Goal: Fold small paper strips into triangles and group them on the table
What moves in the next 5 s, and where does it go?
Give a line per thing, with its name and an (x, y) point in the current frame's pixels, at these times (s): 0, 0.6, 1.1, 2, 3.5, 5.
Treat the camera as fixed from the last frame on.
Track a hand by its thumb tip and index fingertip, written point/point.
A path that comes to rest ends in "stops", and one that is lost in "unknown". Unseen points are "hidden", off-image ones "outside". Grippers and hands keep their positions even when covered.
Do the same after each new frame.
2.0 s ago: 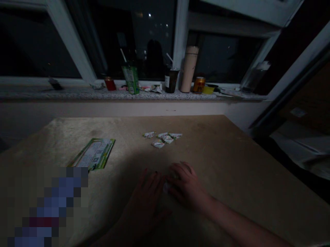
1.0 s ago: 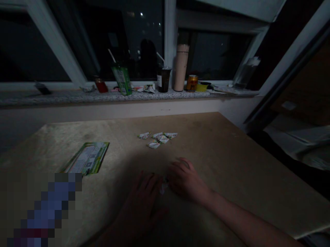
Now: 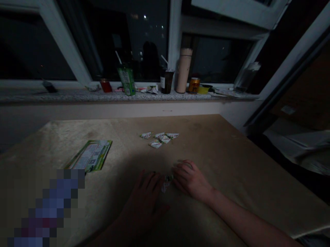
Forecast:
small white and green paper strip: (167, 184) (164, 172) (164, 174) (164, 175) (166, 180) (165, 168)
left hand: (168, 205)/(167, 180) (165, 197)/(164, 175) (167, 199)/(163, 173) (162, 188)/(162, 172) (153, 182)/(161, 181) (164, 192)/(170, 174)
right hand: (175, 180)/(173, 179) (171, 182)/(166, 172) (170, 183)/(166, 171) (170, 180)/(165, 174) (172, 179)/(168, 179) (171, 171)/(168, 169)

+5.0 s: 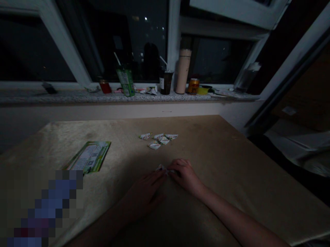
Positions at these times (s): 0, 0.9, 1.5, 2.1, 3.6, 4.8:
left hand: (162, 195)/(169, 176) (165, 204)/(170, 176) (170, 202)/(171, 176) (170, 203)/(171, 176) stops
right hand: (170, 173)/(166, 171) (173, 185)/(169, 186) (174, 187)/(172, 190) (177, 178)/(173, 174) (174, 180)/(170, 177) (175, 181)/(175, 181)

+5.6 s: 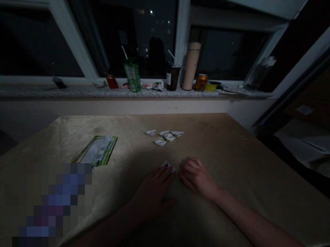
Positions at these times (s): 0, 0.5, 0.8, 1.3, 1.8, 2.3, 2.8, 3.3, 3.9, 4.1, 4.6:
small white and green paper strip: (169, 167) (168, 167) (168, 167) (164, 168) (164, 169) (164, 169) (165, 168) (165, 169) stops
left hand: (176, 201)/(177, 175) (174, 201)/(177, 174) (169, 189)/(172, 171) (154, 174)/(153, 170) (155, 173)/(155, 169) (157, 174)/(158, 168) (159, 170)/(159, 164) (158, 170)/(159, 166) (156, 172)/(159, 169) (152, 173)/(160, 169) (151, 177)/(160, 175)
right hand: (181, 176)/(181, 179) (179, 175)/(176, 174) (176, 179)/(170, 175) (176, 180)/(170, 176) (176, 181)/(170, 176) (174, 181)/(169, 175) (173, 175)/(172, 176) (173, 176)/(170, 176) (170, 187)/(161, 174) stops

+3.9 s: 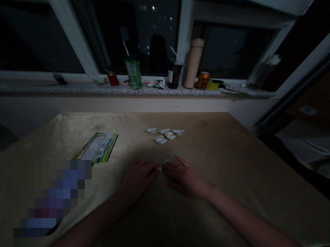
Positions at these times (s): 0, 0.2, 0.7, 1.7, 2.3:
left hand: (157, 170)/(159, 167) (152, 171)/(160, 167) (152, 175)/(160, 173) (154, 178)/(159, 173) (155, 177)/(160, 172)
right hand: (170, 185)/(161, 171) (170, 185)/(161, 170) (170, 185)/(161, 170) (164, 187)/(158, 166) (163, 188)/(158, 167)

